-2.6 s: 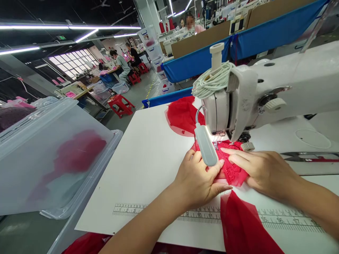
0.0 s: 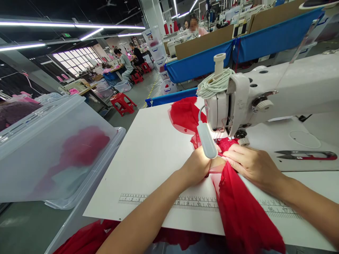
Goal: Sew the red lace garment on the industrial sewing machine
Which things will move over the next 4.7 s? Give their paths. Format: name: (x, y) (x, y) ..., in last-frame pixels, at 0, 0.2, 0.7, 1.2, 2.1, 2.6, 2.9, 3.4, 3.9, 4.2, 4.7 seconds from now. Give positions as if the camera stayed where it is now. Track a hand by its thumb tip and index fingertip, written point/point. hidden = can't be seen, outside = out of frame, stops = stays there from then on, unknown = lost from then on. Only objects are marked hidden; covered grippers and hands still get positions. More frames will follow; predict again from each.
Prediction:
red lace garment: (229, 168) (227, 168) (224, 164) (226, 164) (223, 166) (223, 165) (223, 165) (223, 165) (222, 164) stops
left hand: (214, 153)/(223, 157) (218, 157)/(222, 158) (220, 164)/(217, 165) (241, 199)/(222, 162) (240, 187)/(219, 157) (243, 191)/(219, 155) (246, 197)/(221, 158) (243, 192)/(218, 158) (242, 190)/(219, 156) (242, 189)/(222, 155) (237, 182)/(220, 153)

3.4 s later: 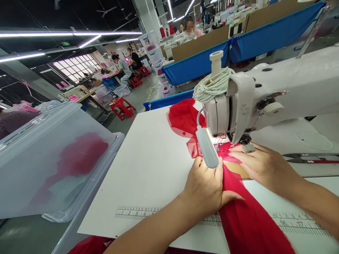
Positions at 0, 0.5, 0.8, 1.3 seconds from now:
left hand: (251, 204)/(221, 164) (250, 202)/(222, 162) (249, 200)/(225, 161) (243, 192)/(222, 158)
right hand: (243, 157)/(234, 162) (245, 158)/(228, 158) (243, 164)/(223, 162) (241, 162)/(226, 163)

